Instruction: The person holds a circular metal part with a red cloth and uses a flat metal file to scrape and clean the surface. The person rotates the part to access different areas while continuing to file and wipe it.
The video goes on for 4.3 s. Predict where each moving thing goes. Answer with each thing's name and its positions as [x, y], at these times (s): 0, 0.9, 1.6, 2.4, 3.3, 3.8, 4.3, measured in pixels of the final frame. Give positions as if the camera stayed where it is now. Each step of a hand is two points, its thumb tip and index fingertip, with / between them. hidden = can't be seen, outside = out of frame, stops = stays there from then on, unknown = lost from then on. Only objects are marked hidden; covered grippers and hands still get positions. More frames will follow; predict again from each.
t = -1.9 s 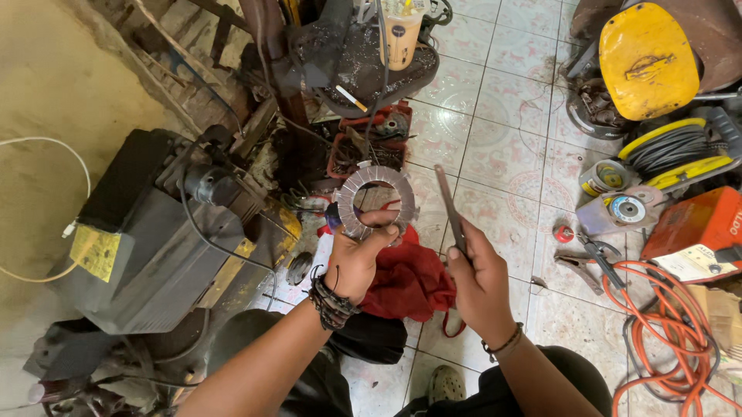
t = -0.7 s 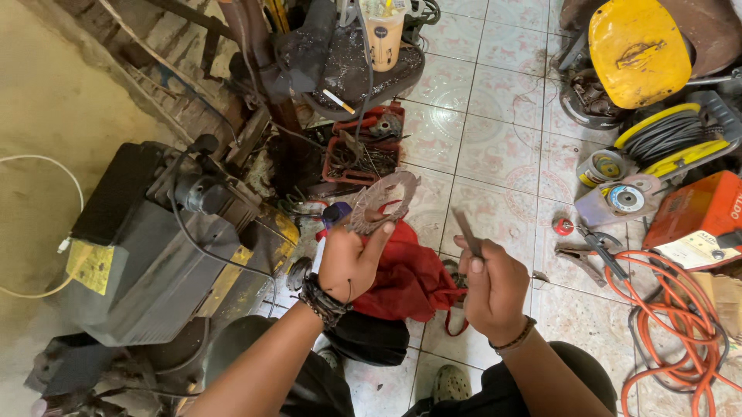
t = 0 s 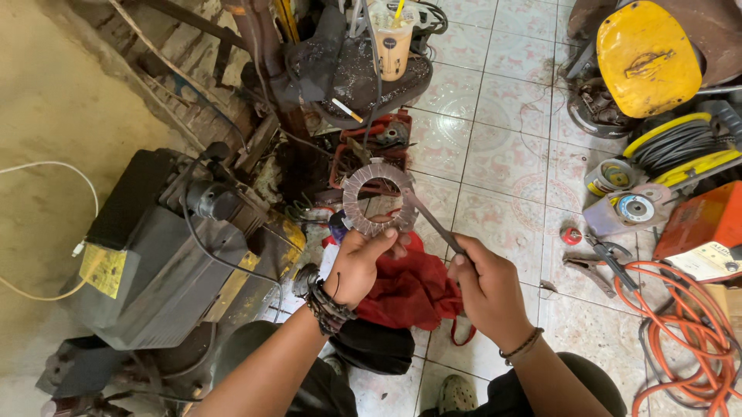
circular metal clutch plate: [379, 200] [364, 189] [364, 190] [382, 201] [415, 233] [403, 241] [398, 236]
flat metal file (hacksaw blade): [450, 240] [483, 256] [482, 254] [470, 238] [467, 252] [459, 258] [451, 256]
left hand: [395, 231]/[404, 256] [373, 227]/[381, 238] [378, 228]/[384, 230] [397, 244]/[400, 263] [437, 262]/[429, 253] [425, 262]/[420, 268] [416, 262]/[406, 270]
right hand: [460, 257]/[444, 240] [483, 255]/[458, 237] [485, 254]/[458, 235] [461, 250]/[447, 236] [450, 252]/[444, 262] [442, 253]/[433, 264] [436, 255]/[426, 261]

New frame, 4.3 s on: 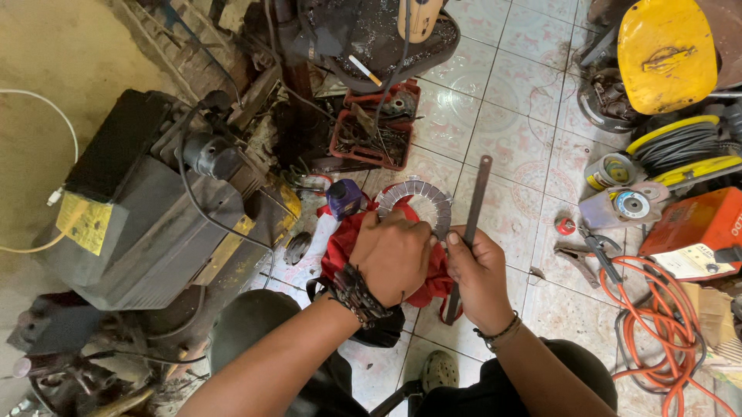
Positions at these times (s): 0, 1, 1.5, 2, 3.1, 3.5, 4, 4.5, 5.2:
circular metal clutch plate: [414, 212] [390, 195] [385, 191] [385, 190] [385, 190] [381, 188] [383, 191] [386, 191] [380, 187]
flat metal file (hacksaw blade): [468, 237] [426, 226] [430, 227] [429, 228] [425, 221] stops
left hand: [432, 240]/[419, 248] [414, 216]/[398, 230] [410, 215]/[398, 225] [409, 213]/[396, 225] [409, 214]/[397, 221] [407, 212]/[393, 219] [409, 214]/[397, 221] [410, 215]/[395, 230] [401, 209]/[388, 223]
right hand: [452, 235]/[441, 240] [447, 264]/[435, 231] [446, 259]/[429, 232] [447, 259]/[429, 229] [442, 255]/[425, 223] stops

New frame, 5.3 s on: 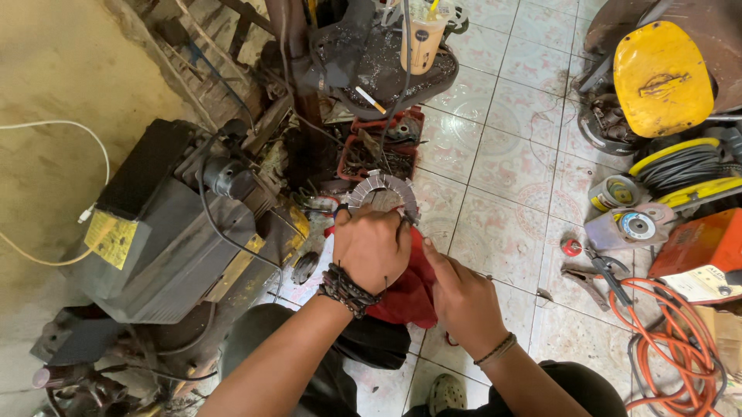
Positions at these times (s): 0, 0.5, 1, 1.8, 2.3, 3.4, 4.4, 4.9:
circular metal clutch plate: [381, 205] [383, 208] [378, 205] [386, 209] [384, 207] [380, 203] [375, 199] [369, 197]

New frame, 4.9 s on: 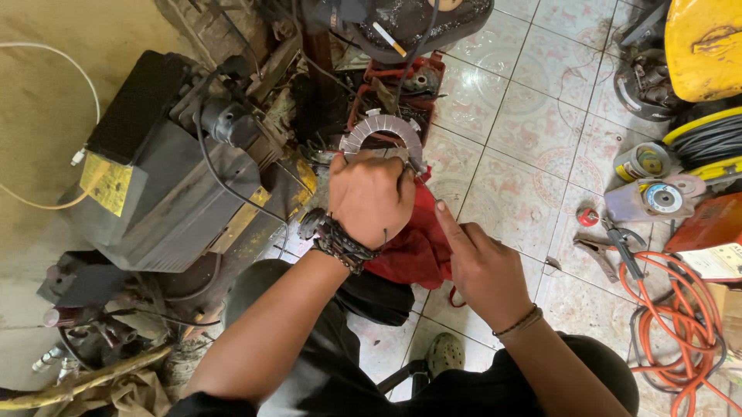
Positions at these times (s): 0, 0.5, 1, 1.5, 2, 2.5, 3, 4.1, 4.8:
circular metal clutch plate: [384, 149] [393, 154] [395, 155] [393, 156] [399, 156] [435, 187] [441, 189] [437, 190] [418, 176]
flat metal file (hacksaw blade): [441, 206] [439, 200] [441, 201] [443, 207] [446, 202] [484, 210] [488, 215] [490, 206] [454, 216]
left hand: [409, 177]/[397, 186] [417, 181]/[406, 191] [423, 183]/[410, 192] [417, 181]/[406, 193] [425, 183]/[413, 192] [451, 217]/[440, 220] [458, 212]/[453, 203] [457, 207]/[442, 220] [443, 193]/[433, 209]
right hand: [467, 244]/[439, 208] [466, 240]/[439, 202] [466, 241]/[440, 203] [468, 246]/[440, 210] [472, 238]/[452, 200] [470, 215]/[456, 220] [475, 211]/[463, 218] [476, 204]/[464, 206] [465, 215]/[453, 244]

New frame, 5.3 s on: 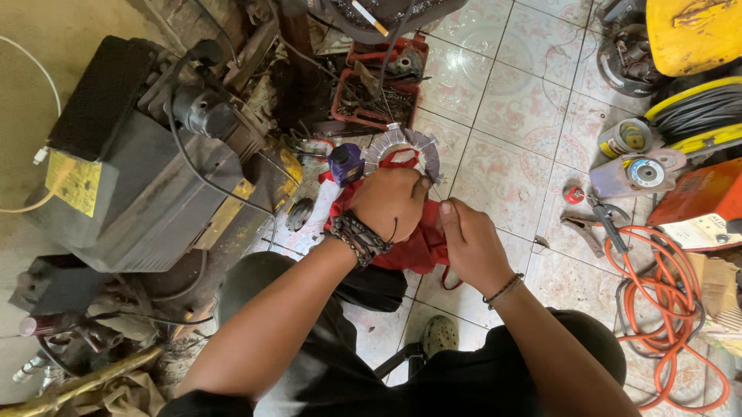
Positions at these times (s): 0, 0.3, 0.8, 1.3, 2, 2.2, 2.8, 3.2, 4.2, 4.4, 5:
circular metal clutch plate: [401, 162] [400, 161] [403, 162] [393, 156] [391, 153] [391, 154] [393, 153] [394, 149] [377, 138] stops
flat metal file (hacksaw blade): [442, 204] [441, 201] [437, 195] [456, 189] [429, 190] [430, 191] [429, 189] [429, 185] [432, 194] [431, 188] [429, 188]
left hand: [431, 180]/[421, 193] [429, 174]/[419, 191] [434, 180]/[421, 189] [422, 175]/[414, 185] [413, 167]/[411, 177] [414, 167]/[410, 178] [419, 166]/[412, 178] [424, 166]/[415, 179] [409, 160]/[399, 187] [412, 167]/[396, 194] [406, 157]/[387, 188]
right hand: [450, 201]/[446, 235] [450, 202]/[448, 237] [448, 199]/[445, 231] [469, 204]/[449, 204] [457, 227]/[432, 192] [458, 229]/[432, 195] [456, 225]/[431, 195] [456, 224]/[432, 191] [463, 231]/[435, 200] [460, 226]/[432, 195] [468, 233]/[433, 196]

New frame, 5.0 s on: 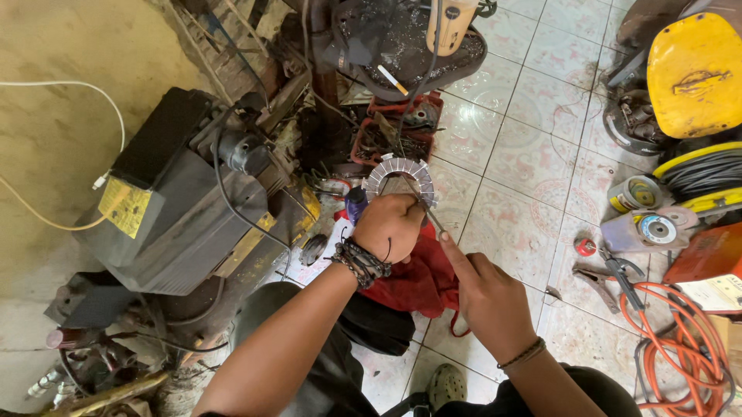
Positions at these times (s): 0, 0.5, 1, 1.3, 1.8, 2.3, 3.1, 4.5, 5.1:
right hand: [478, 277]/[445, 239] [465, 265]/[440, 234] [464, 263]/[439, 232] [462, 257]/[437, 227] [467, 265]/[442, 234] stops

